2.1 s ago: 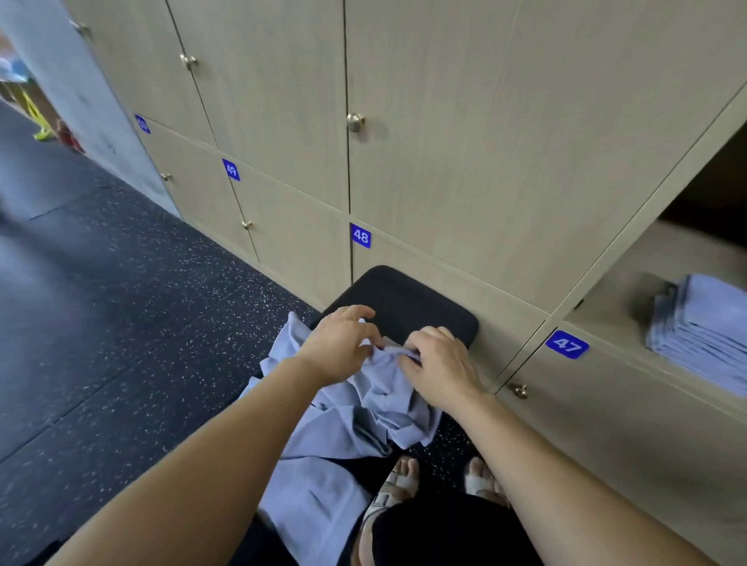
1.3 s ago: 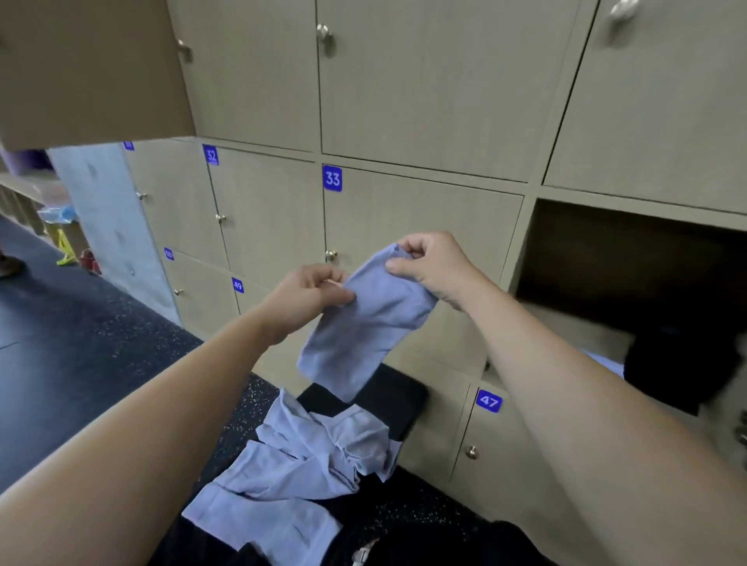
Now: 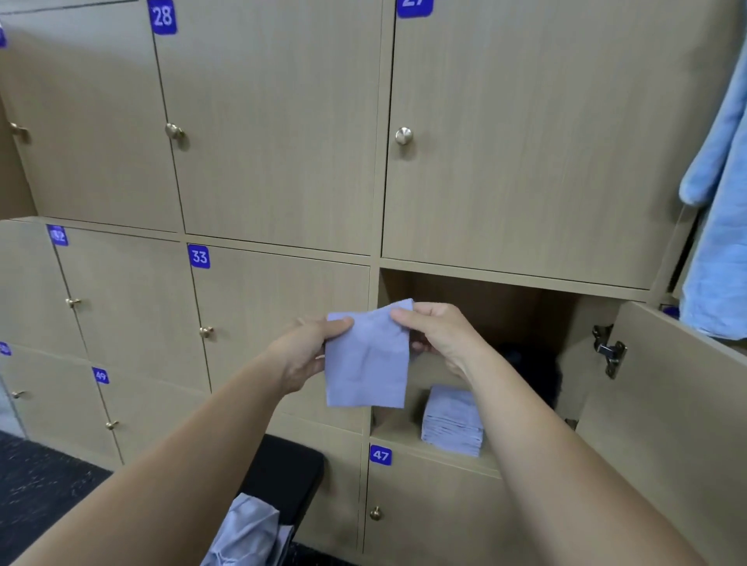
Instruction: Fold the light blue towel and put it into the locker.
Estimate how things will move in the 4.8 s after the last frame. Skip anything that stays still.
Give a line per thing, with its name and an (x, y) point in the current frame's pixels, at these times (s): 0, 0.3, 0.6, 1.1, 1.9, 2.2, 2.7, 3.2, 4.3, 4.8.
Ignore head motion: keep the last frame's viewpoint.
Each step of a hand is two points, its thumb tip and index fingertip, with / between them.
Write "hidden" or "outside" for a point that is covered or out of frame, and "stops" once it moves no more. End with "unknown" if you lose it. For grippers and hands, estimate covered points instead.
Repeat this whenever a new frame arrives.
light blue towel: (368, 357) (365, 347) (363, 338) (367, 352) (438, 368) (452, 382) (459, 429) (461, 389) (457, 396) (458, 407)
left hand: (351, 321)/(356, 328) (344, 312)/(345, 323) (341, 306)/(342, 312) (353, 317)/(351, 319) (423, 342)/(424, 357) (424, 362)/(435, 382) (445, 415)/(439, 430) (446, 388)/(447, 385) (453, 391)/(447, 373) (451, 401)/(444, 386)
right hand: (392, 317)/(389, 322) (398, 318)/(405, 327) (395, 309)/(403, 312) (375, 334)/(377, 331) (456, 338)/(460, 360) (472, 360)/(487, 389) (477, 425)/(496, 439) (479, 392)/(481, 393) (457, 397)/(466, 382) (461, 409)/(473, 394)

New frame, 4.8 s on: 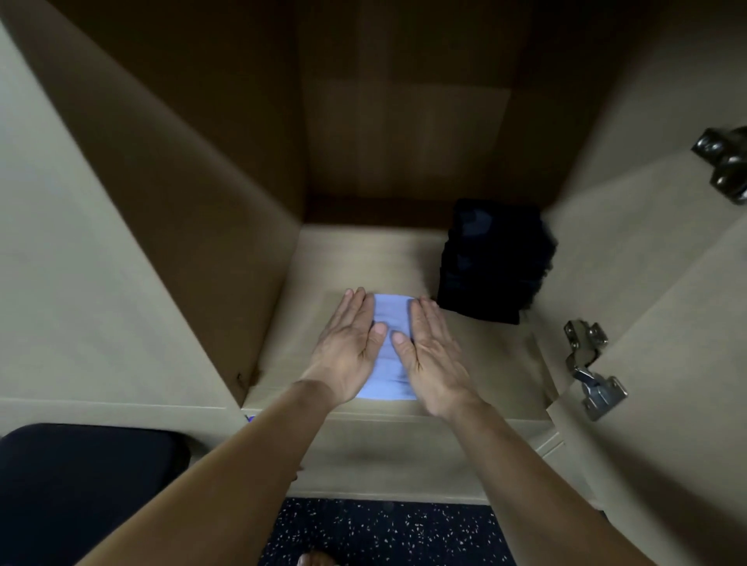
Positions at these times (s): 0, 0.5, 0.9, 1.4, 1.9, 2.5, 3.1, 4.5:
left hand: (378, 320)/(365, 291) (338, 319)/(307, 252) outside unknown
right hand: (396, 330)/(414, 297) (412, 305)/(431, 256) (275, 461)/(323, 335) outside outside outside/(48, 561) outside unknown

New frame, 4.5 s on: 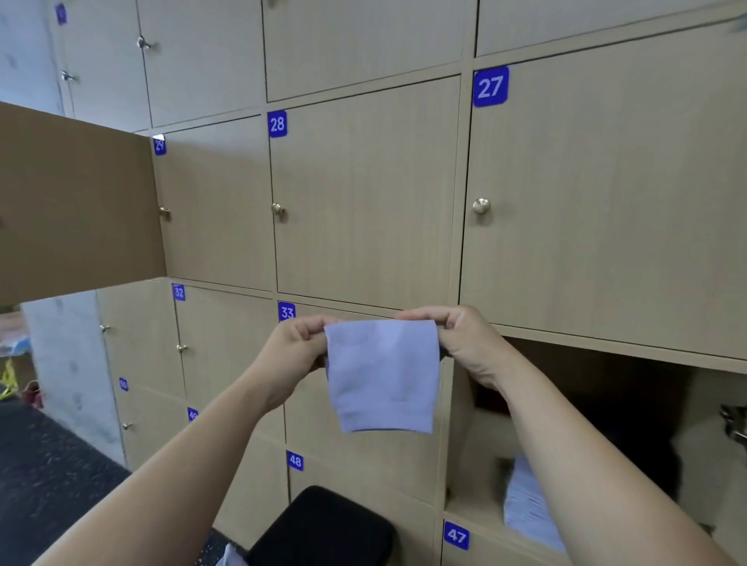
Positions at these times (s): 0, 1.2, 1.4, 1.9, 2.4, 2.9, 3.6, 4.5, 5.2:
light blue towel: (383, 375) (402, 447) (408, 431) (463, 455) (492, 498) (543, 492) (547, 477) (543, 488) (529, 483)
left hand: (338, 340)/(351, 342) (408, 405)/(374, 417) (395, 387)/(393, 414) (442, 419)/(441, 444) (456, 449)/(461, 488) (512, 484)/(512, 487) (518, 464)/(516, 462) (534, 478)/(522, 457) (487, 442)/(468, 403)
right hand: (413, 331)/(395, 322) (398, 411)/(397, 405) (416, 432)/(419, 431) (479, 425)/(479, 432) (508, 498)/(516, 514) (561, 497)/(574, 513) (564, 479)/(569, 484) (548, 484)/(557, 470) (543, 441)/(552, 415)

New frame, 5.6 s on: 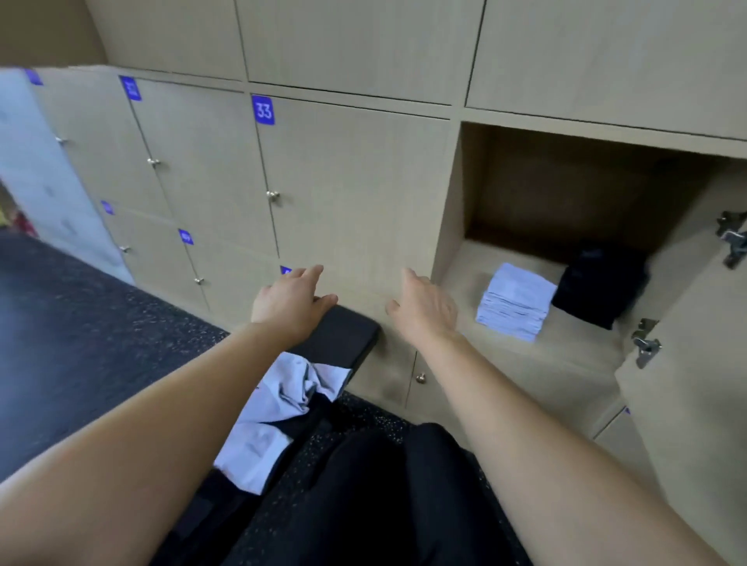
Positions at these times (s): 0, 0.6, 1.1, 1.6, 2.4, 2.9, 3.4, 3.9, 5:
light blue towel: hidden (240, 364) (242, 368) (248, 352) (295, 238) (354, 149) (356, 150) (360, 205) (459, 250)
left hand: (335, 290)/(319, 261) (215, 373)/(205, 356) (224, 356)/(213, 349) (222, 348)/(221, 354) (247, 176)/(252, 181) (304, 111)/(312, 111) (307, 105)/(332, 111) (337, 155)/(344, 167) (437, 214)/(425, 235)
right hand: (397, 296)/(406, 286) (292, 354)/(295, 348) (231, 345)/(246, 342) (258, 323)/(261, 330) (312, 238)/(311, 223) (371, 112)/(347, 110) (405, 103)/(372, 81) (405, 174)/(383, 153) (498, 223)/(508, 255)

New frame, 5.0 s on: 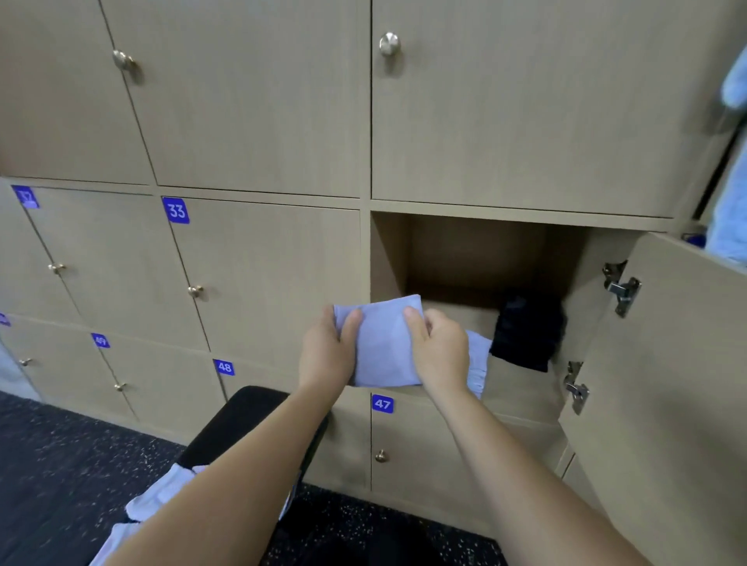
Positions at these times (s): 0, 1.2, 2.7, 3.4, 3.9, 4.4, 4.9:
light blue towel: (381, 342) (456, 348) (453, 357) (467, 341) stops
light blue towel: hidden hidden hidden hidden (164, 546) (164, 546) outside
left hand: (353, 308)/(344, 332) (442, 328)/(437, 337) (449, 333)/(440, 313) (351, 327)/(336, 296) (150, 469)/(137, 434) outside/(50, 549) outside
right hand: (414, 307)/(427, 339) (485, 337)/(487, 333) (458, 335)/(468, 326) (401, 327)/(414, 298) (224, 465)/(238, 431) (178, 524)/(189, 519) (137, 521)/(138, 520)

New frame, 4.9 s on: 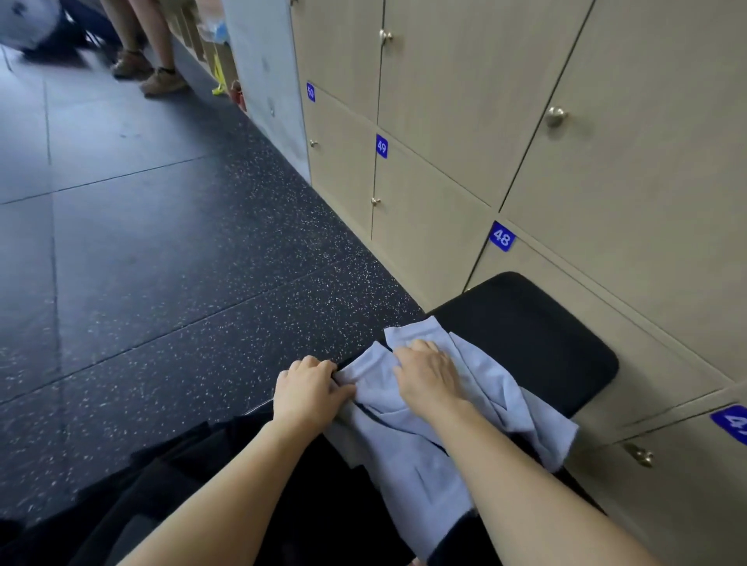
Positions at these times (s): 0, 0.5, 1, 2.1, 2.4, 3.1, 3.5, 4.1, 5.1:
light blue towel: (376, 385) (382, 378) (497, 305) outside outside outside outside outside outside
left hand: (353, 381)/(335, 372) (353, 365)/(347, 364) (469, 262)/(473, 261) outside unknown
right hand: (402, 357)/(399, 353) (412, 350)/(406, 351) (558, 293)/(578, 268) unknown

